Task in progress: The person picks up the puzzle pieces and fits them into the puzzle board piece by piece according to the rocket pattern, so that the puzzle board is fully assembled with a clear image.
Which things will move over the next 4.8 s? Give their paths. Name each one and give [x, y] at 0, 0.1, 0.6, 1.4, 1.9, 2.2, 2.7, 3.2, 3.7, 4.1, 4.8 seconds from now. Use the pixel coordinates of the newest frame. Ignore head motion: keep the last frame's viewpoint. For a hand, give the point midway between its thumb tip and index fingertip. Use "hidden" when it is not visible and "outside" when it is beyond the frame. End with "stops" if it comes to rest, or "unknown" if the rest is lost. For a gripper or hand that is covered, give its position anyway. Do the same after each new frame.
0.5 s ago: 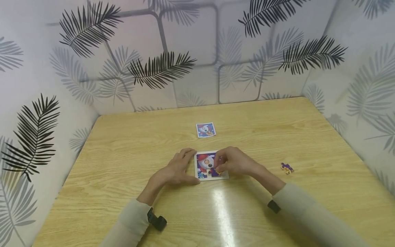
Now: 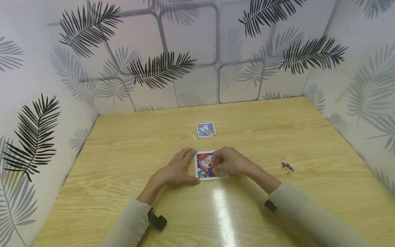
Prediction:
right hand: [213, 166] [213, 166] [212, 167] [213, 168] [219, 160] [223, 160] [232, 160] [246, 161] [260, 161] [273, 157] [280, 164]

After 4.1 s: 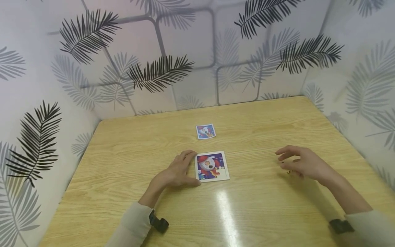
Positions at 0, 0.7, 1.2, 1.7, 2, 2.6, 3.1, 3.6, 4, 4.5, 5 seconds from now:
purple and orange puzzle piece: hidden [288, 166] [286, 166] [285, 166] [286, 166] [278, 164] [269, 162] [257, 160] [243, 163] [234, 164] [224, 169]
right hand: [272, 157] [280, 163] [279, 165] [276, 164] [276, 165] [269, 163] [261, 160] [251, 157] [240, 159] [230, 161] [222, 165]

